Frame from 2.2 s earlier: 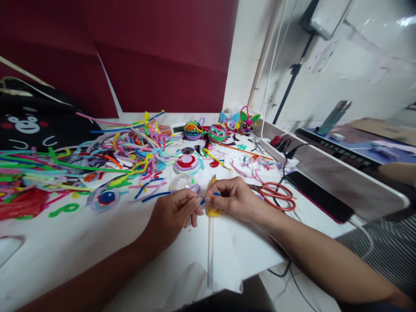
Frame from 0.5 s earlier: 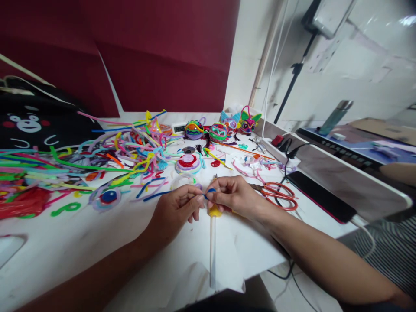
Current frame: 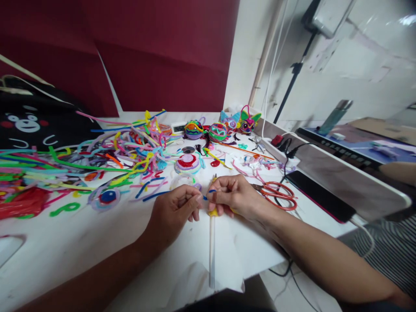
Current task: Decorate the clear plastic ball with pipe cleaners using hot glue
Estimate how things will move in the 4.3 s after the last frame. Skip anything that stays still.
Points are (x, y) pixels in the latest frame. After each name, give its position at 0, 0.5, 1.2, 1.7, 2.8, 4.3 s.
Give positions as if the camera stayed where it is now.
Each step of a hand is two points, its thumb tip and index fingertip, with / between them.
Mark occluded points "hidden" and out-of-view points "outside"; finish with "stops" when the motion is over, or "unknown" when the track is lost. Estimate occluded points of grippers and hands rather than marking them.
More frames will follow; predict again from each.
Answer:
short blue zigzag pipe cleaner: (206, 197) (206, 193) (201, 194) (204, 186) (195, 197) (191, 200)
clear plastic ball with lilac trim: (184, 181) (184, 181) (184, 181) (183, 187) (191, 189) (195, 189)
left hand: (202, 197)/(202, 203) (202, 196)/(200, 202) (193, 186)/(196, 188) (188, 193)/(182, 171) (195, 199)/(190, 173) (197, 202)/(190, 170)
right hand: (205, 199)/(210, 200) (207, 192)/(209, 195) (207, 191)/(211, 196) (210, 186)/(214, 189) (207, 194)/(204, 194) (202, 199)/(206, 169)

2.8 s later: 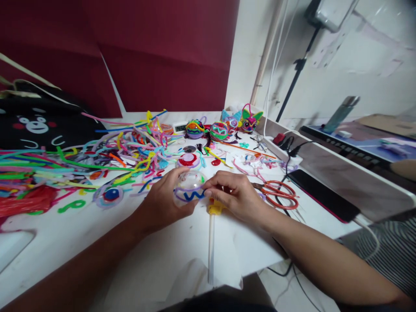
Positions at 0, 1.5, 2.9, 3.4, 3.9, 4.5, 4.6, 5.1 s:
short blue zigzag pipe cleaner: (194, 195) (191, 198) (199, 187) stops
clear plastic ball with lilac trim: (190, 187) (193, 187) (198, 179) stops
left hand: (194, 198)/(190, 171) (196, 200)/(189, 169) (196, 185)/(188, 167) (196, 184)/(189, 167) (195, 186)/(188, 168) (195, 184)/(189, 169) (194, 184)/(189, 168) (193, 181)/(189, 168)
right hand: (206, 192)/(203, 192) (201, 197)/(205, 168) (208, 188)/(209, 167) stops

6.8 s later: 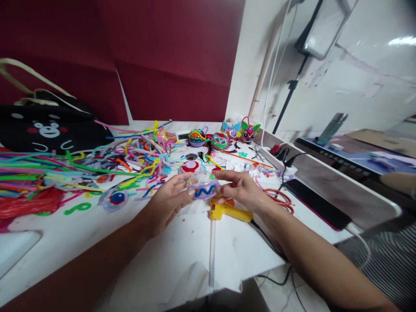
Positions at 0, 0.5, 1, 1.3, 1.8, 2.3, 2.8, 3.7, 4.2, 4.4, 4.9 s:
left hand: (199, 188)/(194, 175) (199, 188)/(196, 174) (197, 189)/(196, 174) (195, 189)/(196, 172) (195, 187)/(196, 172) (194, 187)/(196, 173) (192, 186)/(195, 172) (188, 187)/(191, 180) (187, 190)/(188, 192) (187, 189)/(188, 193) (192, 192)/(190, 193)

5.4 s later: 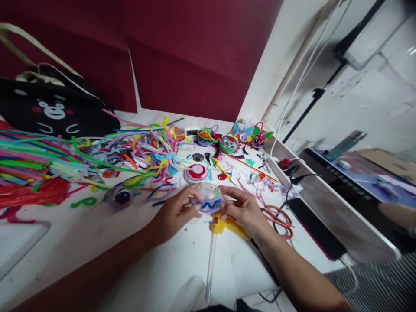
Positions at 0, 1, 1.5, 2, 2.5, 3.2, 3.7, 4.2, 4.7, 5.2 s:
clear plastic ball with lilac trim: (209, 198) (208, 198) (208, 198) (208, 197) (208, 197) (208, 197) (208, 198) (207, 194) (210, 190) (208, 188)
left hand: (202, 206)/(198, 204) (203, 205)/(196, 197) (202, 205)/(196, 197) (203, 205)/(195, 197) (203, 204)/(196, 197) (202, 204)/(196, 196) (202, 204)/(196, 196) (201, 202)/(194, 190) (203, 200)/(193, 179) (201, 198)/(192, 180)
right hand: (218, 206)/(217, 191) (218, 205)/(216, 191) (218, 204)/(216, 190) (218, 205)/(216, 191) (218, 205)/(217, 191) (219, 205)/(217, 190) (219, 206)/(218, 190) (219, 206)/(217, 186) (222, 204)/(219, 181) (218, 203)/(217, 179)

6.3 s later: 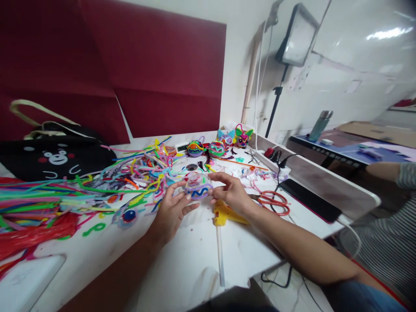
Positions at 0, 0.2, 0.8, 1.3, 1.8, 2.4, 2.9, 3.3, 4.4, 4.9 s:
right hand: (208, 193)/(208, 178) (209, 193)/(209, 178) (208, 195)/(207, 181) (210, 195)/(209, 194) (212, 197)/(209, 197) (214, 201)/(211, 201) (212, 200)/(210, 201) (213, 200)/(210, 200) (212, 202)/(210, 204) (212, 203)/(210, 204)

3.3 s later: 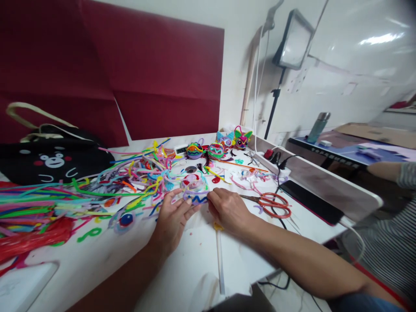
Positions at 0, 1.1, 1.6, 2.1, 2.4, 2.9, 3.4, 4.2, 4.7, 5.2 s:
left hand: (194, 198)/(183, 190) (194, 199)/(183, 191) (195, 199)/(184, 190) (196, 200)/(185, 190) (196, 200)/(185, 188) (194, 199)/(185, 187) (195, 200)/(188, 187) stops
right hand: (213, 203)/(209, 203) (211, 205)/(210, 206) (212, 205)/(210, 207) (213, 203)/(214, 208) (213, 201)/(216, 199) (211, 201)/(209, 185) stops

